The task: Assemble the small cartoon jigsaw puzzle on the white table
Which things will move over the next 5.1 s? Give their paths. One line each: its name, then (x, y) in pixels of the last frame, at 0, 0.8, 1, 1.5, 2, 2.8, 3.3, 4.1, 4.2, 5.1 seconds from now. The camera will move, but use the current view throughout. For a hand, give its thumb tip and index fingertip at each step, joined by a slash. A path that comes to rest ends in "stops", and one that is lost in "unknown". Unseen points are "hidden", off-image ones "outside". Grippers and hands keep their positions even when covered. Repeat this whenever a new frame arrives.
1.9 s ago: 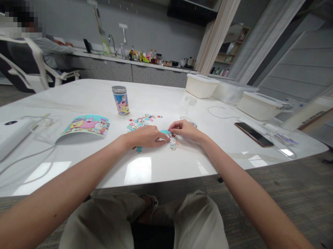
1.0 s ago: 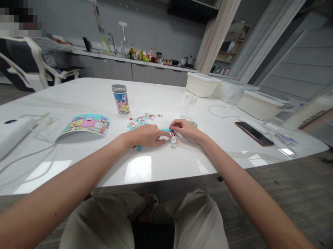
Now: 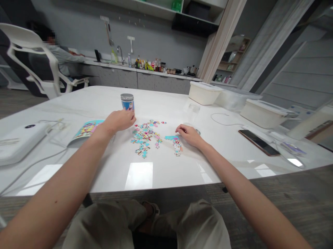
small red and white puzzle piece: hidden hidden hidden hidden (145, 127) (169, 125) (171, 131) (171, 132) (171, 132) (182, 151)
left hand: (136, 118)/(132, 120) (137, 126)/(140, 125) (138, 127)/(142, 128) (145, 125)/(144, 125) (143, 127)/(144, 126) (169, 125)/(167, 128) (174, 136)/(170, 137) (173, 135)/(169, 138) (174, 136)/(170, 139) (173, 157)/(178, 157)
right hand: (179, 131)/(176, 134) (178, 132)/(176, 135) (178, 132)/(176, 136) (177, 133)/(175, 136) (177, 133)/(175, 136) (172, 130)/(171, 131) (172, 129)/(173, 132) (170, 131)/(172, 132) (170, 131)/(171, 132) (181, 149)/(180, 149)

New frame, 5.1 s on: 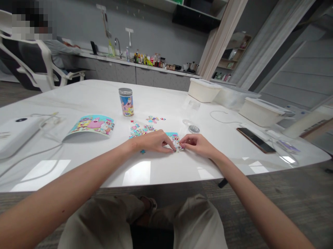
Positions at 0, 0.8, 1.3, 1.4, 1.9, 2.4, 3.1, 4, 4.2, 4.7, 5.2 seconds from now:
left hand: (172, 153)/(177, 153) (173, 153)/(176, 154) (175, 151)/(175, 154) (175, 151)/(175, 154) (171, 143)/(171, 140) (166, 139)/(165, 137) (167, 139)/(167, 136) (147, 133)/(137, 134) (154, 141)/(142, 137) (152, 138)/(143, 137) (158, 146)/(157, 141)
right hand: (180, 146)/(179, 146) (181, 149)/(181, 149) (181, 150)/(183, 155) (181, 150)/(183, 156) (184, 139)/(181, 144) (184, 138)/(180, 142) (182, 141)/(175, 142) (186, 136)/(182, 138) (179, 134)/(176, 136) (164, 126)/(160, 129) (169, 126)/(165, 128)

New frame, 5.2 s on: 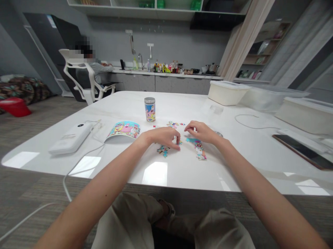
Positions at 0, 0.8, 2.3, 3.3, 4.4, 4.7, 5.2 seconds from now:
small pink and blue puzzle piece: (179, 150) (187, 148) (189, 146) stops
left hand: (178, 150)/(177, 145) (185, 149)/(184, 145) (188, 148)/(187, 144) (187, 145)/(186, 141) (184, 146)/(188, 146) stops
right hand: (189, 131)/(185, 133) (191, 130)/(186, 133) (192, 143)/(189, 138) stops

